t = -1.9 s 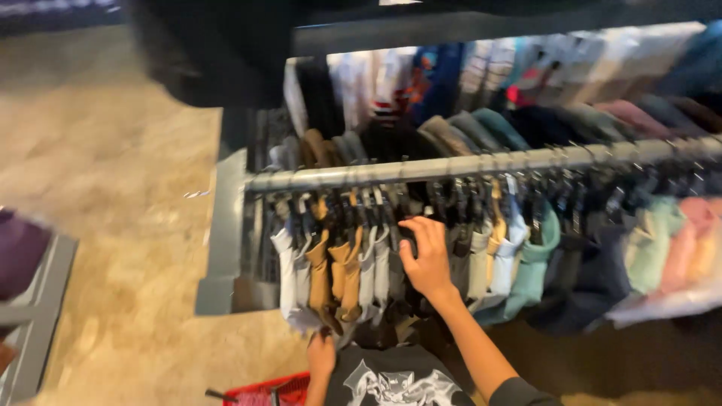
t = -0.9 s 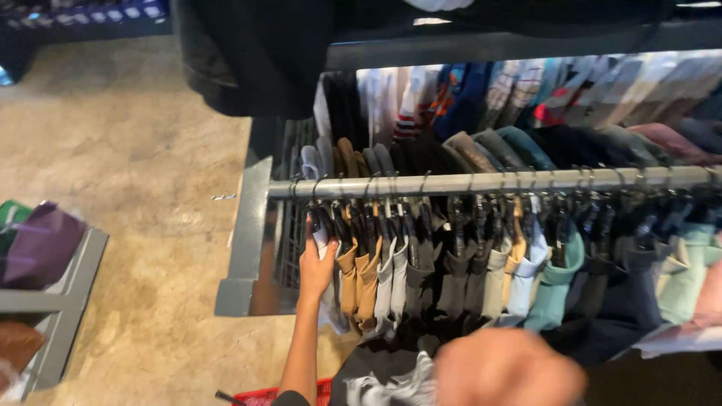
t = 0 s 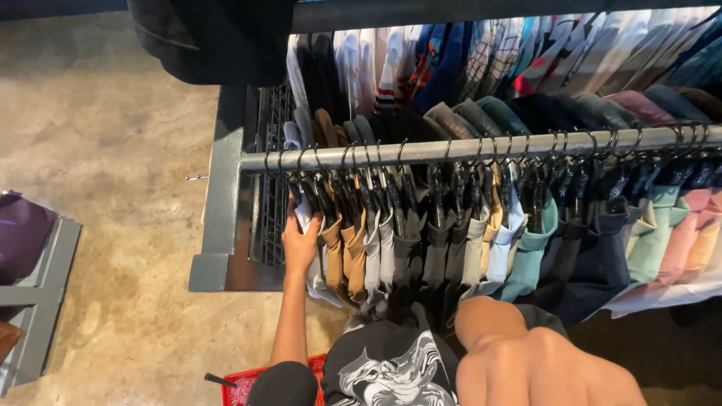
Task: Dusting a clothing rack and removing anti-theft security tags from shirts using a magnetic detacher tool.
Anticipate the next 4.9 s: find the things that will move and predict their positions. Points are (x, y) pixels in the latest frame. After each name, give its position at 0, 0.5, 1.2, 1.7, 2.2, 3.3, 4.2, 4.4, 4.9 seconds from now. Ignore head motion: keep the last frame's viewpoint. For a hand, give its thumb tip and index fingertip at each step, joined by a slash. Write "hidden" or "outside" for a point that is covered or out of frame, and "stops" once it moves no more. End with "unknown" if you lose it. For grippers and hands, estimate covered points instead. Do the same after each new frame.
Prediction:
white polo shirt: (310, 242) (316, 236) (350, 244) (343, 251) (316, 239) (331, 249) (332, 245) (328, 243) (341, 257)
black clothes hanger: (297, 189) (307, 185) (337, 197) (334, 202) (316, 192) (317, 192) (328, 187) (323, 190) (335, 187)
left hand: (318, 217)/(291, 195) (324, 216)/(308, 201) (360, 223)/(352, 213) (350, 230)/(333, 207) (323, 228)/(310, 208) (310, 260)/(304, 240) (311, 319)/(306, 310) (323, 264)/(328, 264) (326, 233)/(329, 233)

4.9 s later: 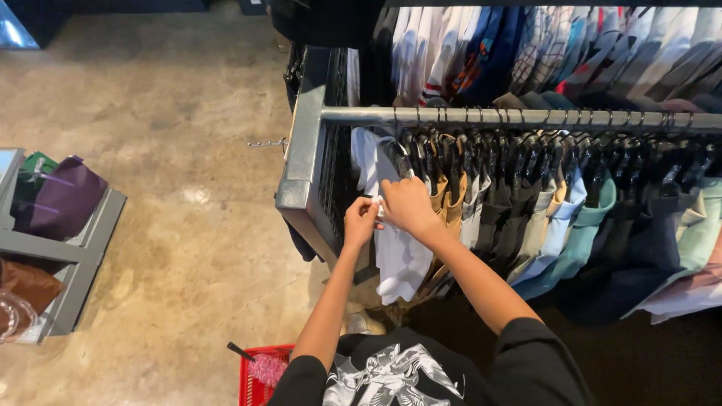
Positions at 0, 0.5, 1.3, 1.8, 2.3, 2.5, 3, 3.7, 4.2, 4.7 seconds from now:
white polo shirt: (393, 226) (377, 212) (382, 215) (378, 212) (380, 213) (383, 216) (382, 218) (383, 216) (373, 214) (368, 206)
left hand: (377, 205)/(379, 205) (370, 207)/(372, 209) (376, 206)/(375, 214) (369, 202)/(372, 210) (374, 200)/(373, 207) (373, 198)/(374, 203) (382, 202)/(382, 210) (387, 239)/(384, 245) (372, 277)/(372, 284) (328, 342)/(332, 347)
right hand: (380, 204)/(388, 198) (376, 203)/(383, 203) (379, 205)/(383, 203) (380, 198)/(383, 195) (383, 203)/(386, 198) (383, 204)/(386, 199) (389, 199)/(390, 195) (390, 194)/(392, 191) (378, 207)/(382, 204) (378, 185)/(376, 183)

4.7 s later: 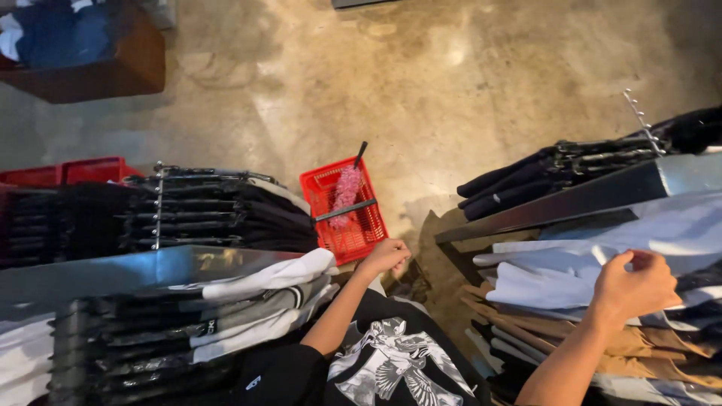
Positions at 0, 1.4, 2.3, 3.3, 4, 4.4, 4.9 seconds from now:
red shopping basket: (344, 210) (365, 236) (384, 222) (387, 226) (379, 204) (368, 218) (386, 220)
pink feather duster: (346, 192) (346, 192) (346, 192) (385, 218) (377, 223) (366, 231) (362, 238)
left hand: (410, 253)/(407, 258) (367, 235)/(363, 237) (384, 261)/(366, 261) (402, 235)/(397, 226) (390, 227)/(384, 232) (387, 239)/(379, 244) (383, 247)/(382, 253)
right hand: (626, 266)/(628, 263) (405, 236)/(398, 231) (413, 189)/(408, 178) (407, 237)/(400, 223) (405, 191)/(399, 182) (395, 189)/(397, 178) (387, 248)/(378, 237)

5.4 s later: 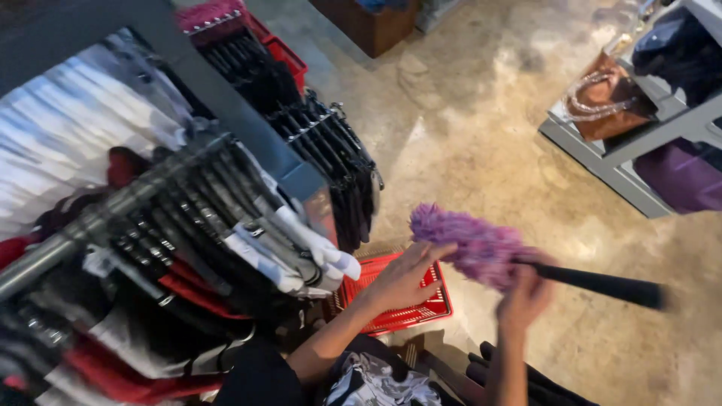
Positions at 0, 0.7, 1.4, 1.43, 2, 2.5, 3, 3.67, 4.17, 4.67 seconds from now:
red shopping basket: (395, 293) (395, 293) (395, 293) (395, 293) (395, 293) (395, 293) (395, 293) (395, 293) (351, 304) (365, 341)
pink feather duster: (485, 248) (254, 257) (62, 272) (62, 272) (62, 272) (62, 272) (62, 272) hidden hidden hidden
left hand: (438, 282)/(448, 243) (168, 296)/(155, 276) (330, 297)/(335, 274) (341, 302)/(347, 280) (373, 284)/(378, 281) (365, 298)/(366, 300) (325, 323)/(327, 328) (327, 325)/(329, 322) (311, 360)/(322, 347) outside/(343, 388)
right hand: (526, 263)/(526, 260) (428, 157)/(404, 153) (366, 258)/(363, 253) (370, 266)/(367, 260) outside outside outside outside unknown

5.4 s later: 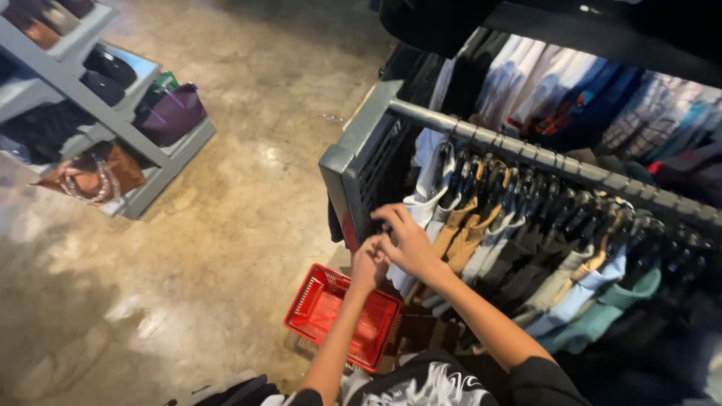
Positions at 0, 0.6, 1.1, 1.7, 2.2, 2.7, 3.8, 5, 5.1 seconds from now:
white polo shirt: (423, 192) (423, 192) (423, 192) (438, 182) (433, 180) (430, 187) (414, 231) (391, 266) (385, 261)
black clothes hanger: (441, 161) (441, 161) (441, 161) (463, 129) (461, 141) (458, 149) (439, 159) (456, 153) (456, 153)
left hand: (387, 252)/(386, 242) (375, 314)/(375, 310) (358, 341)/(358, 347) (440, 198)/(439, 178) (439, 230)/(442, 203) (436, 239)/(438, 219) (415, 202)/(406, 179) (365, 268)/(364, 257) (352, 263)/(347, 256)
right hand: (384, 237)/(376, 214) (502, 385)/(500, 381) (499, 389)/(505, 393) (449, 201)/(452, 180) (441, 197)/(451, 186) (438, 212)/(447, 187) (429, 185)/(433, 179) (408, 253)/(394, 235) (406, 247)/(402, 232)

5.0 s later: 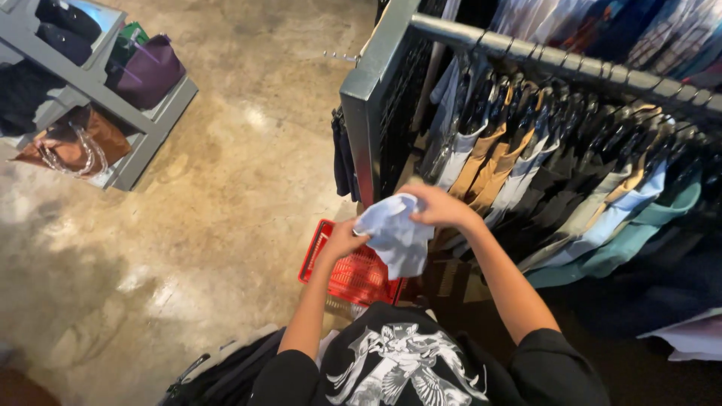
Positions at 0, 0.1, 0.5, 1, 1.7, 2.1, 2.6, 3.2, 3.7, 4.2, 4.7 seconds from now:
white polo shirt: (397, 231) (390, 227) (367, 235) (375, 261) stops
black clothes hanger: (460, 113) (460, 113) (460, 113) (460, 113) (455, 102) (422, 91) (490, 55) stops
gray polo shirt: (460, 156) (460, 156) (460, 156) (460, 156) (460, 156) (484, 145) (492, 143) (473, 122) (474, 131) (484, 132) (469, 130)
left hand: (369, 235)/(367, 224) (356, 231)/(351, 224) (363, 242)/(359, 235) (322, 258)/(315, 252) (448, 152)/(431, 139) (409, 133)/(398, 141) (458, 132)/(436, 121) (486, 118)/(459, 109) (492, 129)/(483, 117) (508, 133)/(487, 114) (475, 129)/(463, 132)
right hand: (411, 221)/(396, 202) (409, 213)/(405, 198) (377, 222)/(381, 214) (413, 199)/(408, 194) (476, 150)/(470, 138) (508, 156)/(518, 127) (584, 107)/(578, 93) (490, 34)/(502, 12) (530, 47)/(542, 29) (562, 54)/(568, 25) (586, 42)/(601, 13)

